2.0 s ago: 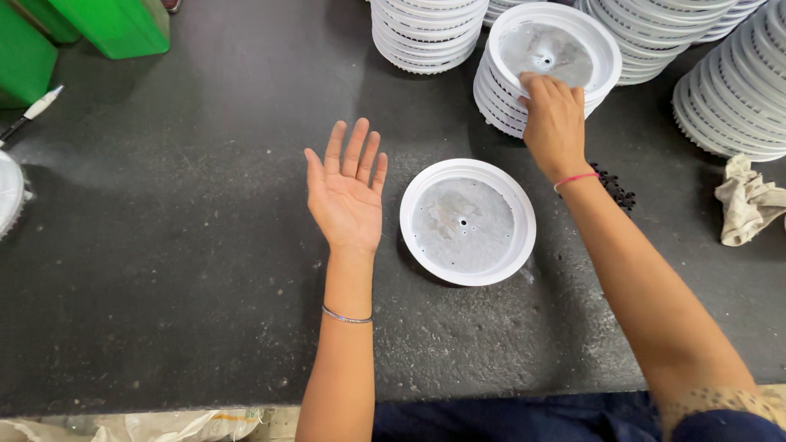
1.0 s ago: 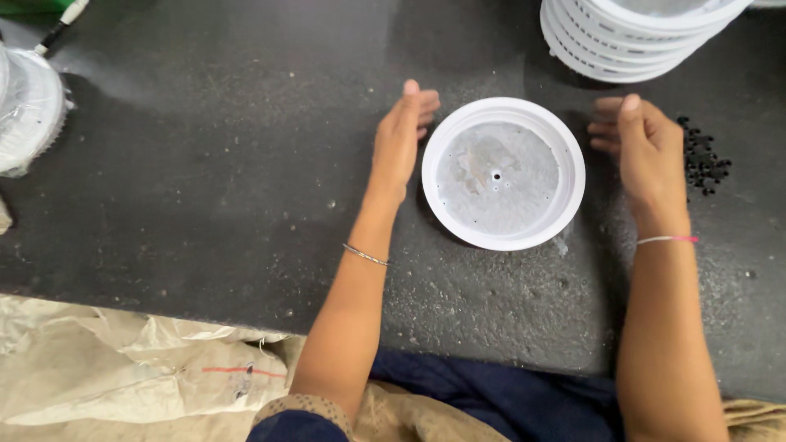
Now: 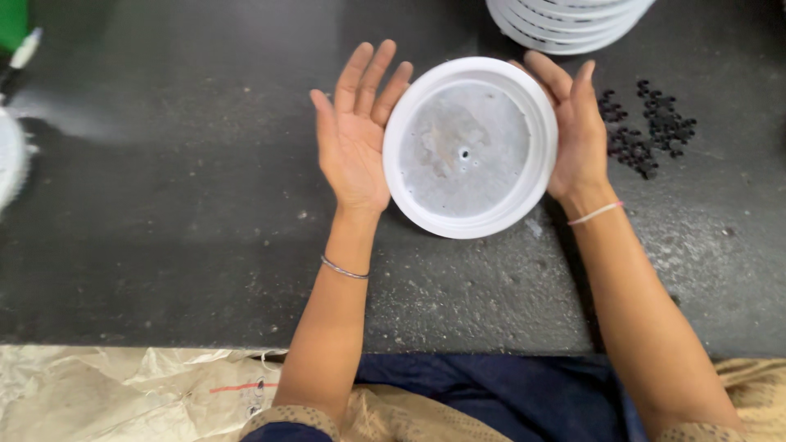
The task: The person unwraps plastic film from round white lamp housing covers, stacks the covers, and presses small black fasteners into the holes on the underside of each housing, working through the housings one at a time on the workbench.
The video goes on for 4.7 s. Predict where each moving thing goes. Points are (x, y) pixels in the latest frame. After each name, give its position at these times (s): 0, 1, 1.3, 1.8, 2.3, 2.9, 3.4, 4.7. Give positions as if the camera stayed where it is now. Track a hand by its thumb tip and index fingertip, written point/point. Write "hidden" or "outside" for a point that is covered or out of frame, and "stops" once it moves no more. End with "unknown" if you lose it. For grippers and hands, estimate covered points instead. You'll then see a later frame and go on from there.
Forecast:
round white lamp housing: (469, 147) (445, 177) (408, 117) (446, 156) (455, 157) (455, 158) (461, 156) (466, 146)
small black fastener: hidden hidden hidden hidden hidden hidden (543, 117) (482, 148)
left hand: (310, 98)/(368, 54) (340, 143)/(382, 157) (290, 94)/(344, 79) (387, 109)/(391, 108) (393, 108)/(397, 107) (394, 105)/(399, 110) (403, 106)/(403, 104) (415, 105)/(418, 78)
right hand: (593, 70)/(531, 57) (496, 130)/(462, 136) (521, 127)/(494, 180) (615, 133)/(623, 116) (608, 133)/(619, 115) (605, 139)/(616, 118) (548, 133)/(555, 113) (488, 162)/(487, 138)

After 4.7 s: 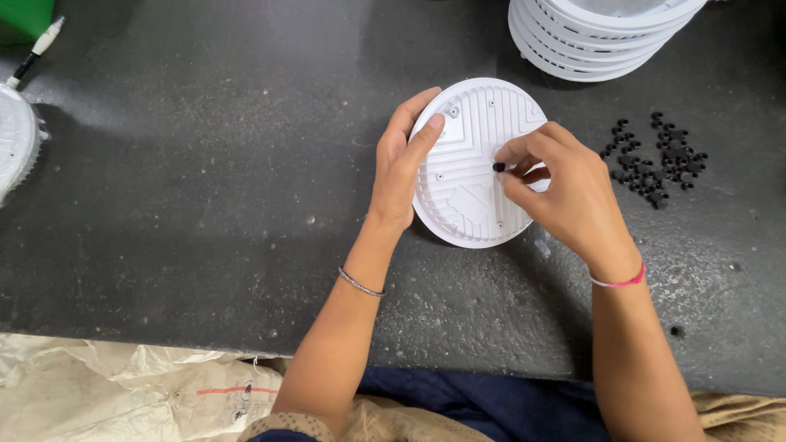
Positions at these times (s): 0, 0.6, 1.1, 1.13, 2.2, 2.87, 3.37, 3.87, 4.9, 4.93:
round white lamp housing: (481, 163) (481, 164) (488, 163) (488, 162) (484, 156) (479, 163) (485, 147) outside hidden hidden
small black fastener: (499, 167) (498, 167) (502, 171) (502, 170) (490, 166) (474, 166) (470, 167) outside hidden hidden
left hand: (436, 120)/(439, 94) (436, 120)/(439, 95) (436, 122)/(445, 92) (436, 122)/(446, 92) (448, 129)/(435, 92) (470, 171)/(413, 97) (466, 170)/(402, 58) (401, 106)/(306, 36) (100, 110)/(121, 108) (69, 120)/(93, 115)
right hand: (503, 181)/(504, 157) (501, 179)/(502, 158) (507, 176)/(551, 93) (505, 178)/(550, 93) (546, 149)/(573, 100) (532, 151)/(526, 122) (541, 160)/(526, 127) outside (532, 111)/(520, 99) (532, 111)/(520, 99)

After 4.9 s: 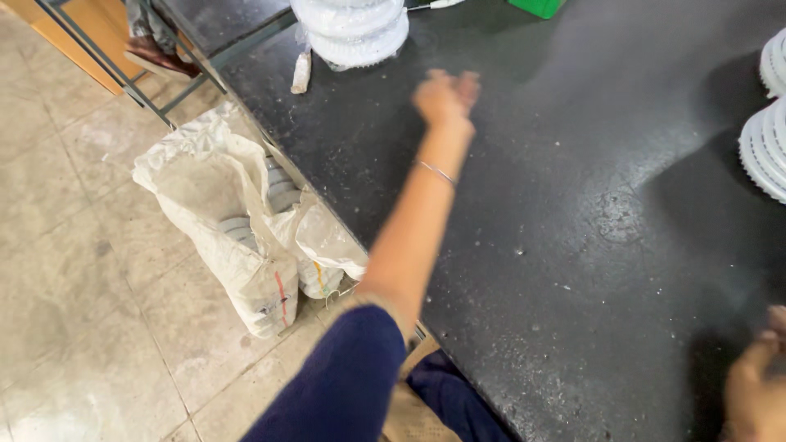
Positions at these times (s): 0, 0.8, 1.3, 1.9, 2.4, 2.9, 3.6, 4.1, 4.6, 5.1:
stack of plastic-wrapped white housings: (352, 25) (347, 9) (384, 30) (443, 72) stops
round white lamp housing: hidden hidden outside (460, 0) outside (655, 195) (782, 314) (785, 321) (727, 275) (704, 335)
round white lamp housing: hidden hidden (389, 5) (448, 40) (443, 36) (637, 227) (785, 330) outside (745, 293) (720, 356)
clear plastic film wrapper: hidden hidden outside (461, 8) outside (658, 197) outside outside (759, 288) (731, 344)
left hand: (434, 61)/(448, 69) (362, 55)/(363, 42) (435, 97)/(421, 76) (553, 26)/outside outside (651, 183)/(672, 118) (775, 328)/outside outside (700, 221)/(706, 220) (776, 334)/(782, 290)
right hand: (777, 340)/(774, 321) (759, 349)/(741, 336) (770, 348)/(751, 329) (776, 353)/(758, 336) (763, 345)/(748, 332) (730, 323)/(751, 305) (742, 348)/outside outside outside outside

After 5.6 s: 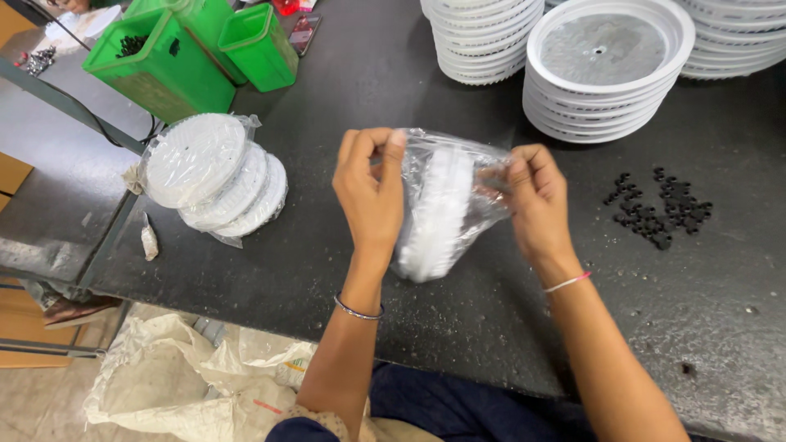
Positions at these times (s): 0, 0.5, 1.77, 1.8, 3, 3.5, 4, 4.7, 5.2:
round white lamp housing: (426, 211) (451, 193) (459, 207) (458, 207) (498, 172) (511, 176) (524, 180) (486, 182) (475, 184)
round white lamp housing: (451, 215) (470, 199) (459, 223) (458, 224) hidden hidden hidden hidden hidden
clear plastic film wrapper: (451, 190) (476, 184) (487, 209) (487, 209) (312, 238) (222, 341) hidden hidden hidden
left hand: (401, 133)/(399, 139) (455, 132)/(449, 134) (401, 170)/(398, 179) (404, 171)/(401, 179) (290, 262)/(279, 251) (232, 332)/(208, 331) (323, 301)/(312, 293) (304, 301)/(299, 298) (325, 368)/(323, 368)
right hand: (512, 159)/(506, 165) (491, 179)/(489, 161) (516, 182)/(524, 186) (515, 180)/(523, 186) (555, 162)/(549, 166) unknown

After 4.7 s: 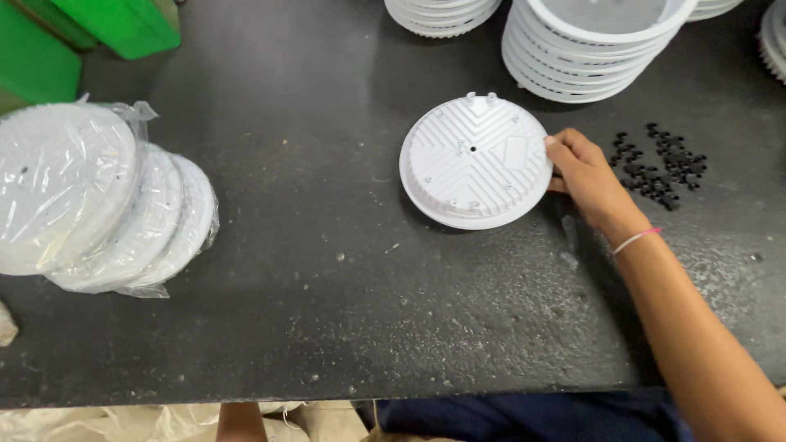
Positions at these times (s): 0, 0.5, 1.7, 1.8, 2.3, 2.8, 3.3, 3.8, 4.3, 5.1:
round white lamp housing: (475, 158) (470, 163) (474, 162) (478, 167) (505, 208) stops
left hand: (260, 326)/(250, 323) (310, 400)/(306, 399) (389, 150)/(394, 144) (392, 152)/(397, 155) (419, 197)/(419, 206) (400, 161)/(398, 160) (402, 160)/(399, 159) (407, 161)/(404, 159) (404, 161)/(402, 160) (399, 157)/(394, 156)
right hand: (547, 142)/(541, 153) (538, 148)/(528, 155) (548, 157)/(542, 139) (551, 157)/(544, 139) (581, 151)/(572, 136) (648, 143)/(648, 129) (643, 131)/(647, 124) (622, 139)/(629, 130) (622, 145)/(624, 130) (552, 182)/(548, 163)

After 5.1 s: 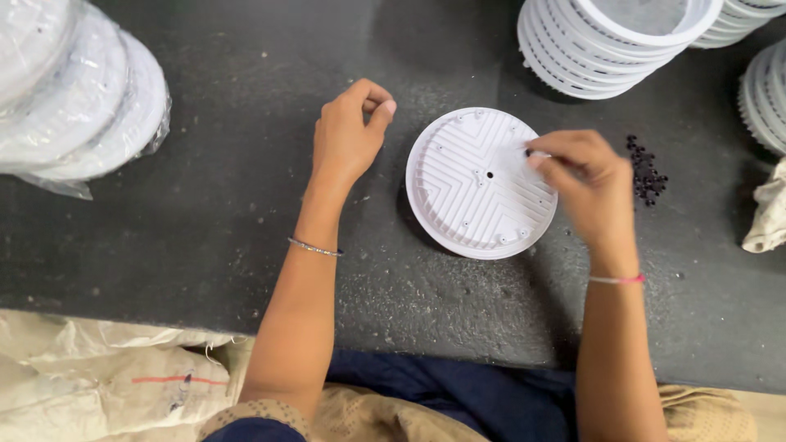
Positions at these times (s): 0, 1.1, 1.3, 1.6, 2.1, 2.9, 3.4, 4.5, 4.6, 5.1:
round white lamp housing: (483, 180) (483, 180) (483, 180) (483, 180) (483, 180) (418, 127) (432, 126) (480, 106) (481, 105) (489, 94)
small black fastener: (528, 152) (492, 173) (491, 173) (491, 174) (493, 176) (423, 116) (435, 116) (487, 100) (488, 101) (492, 92)
left hand: (390, 104)/(384, 101) (389, 102)/(383, 100) (390, 102)/(383, 100) (389, 101)/(381, 100) (399, 106)/(392, 103) (347, 89)/(349, 94) (353, 90)/(344, 71) (348, 46)/(390, 41) (349, 47)/(390, 43) (357, 49)/(396, 42)
right hand: (535, 167)/(536, 147) (502, 177)/(497, 154) (501, 167)/(497, 106) (488, 182)/(473, 96) (496, 184)/(476, 96) (512, 123)/(518, 107) (533, 118)/(507, 118) (566, 109)/(509, 114) (567, 109)/(510, 113) (592, 103)/(524, 101)

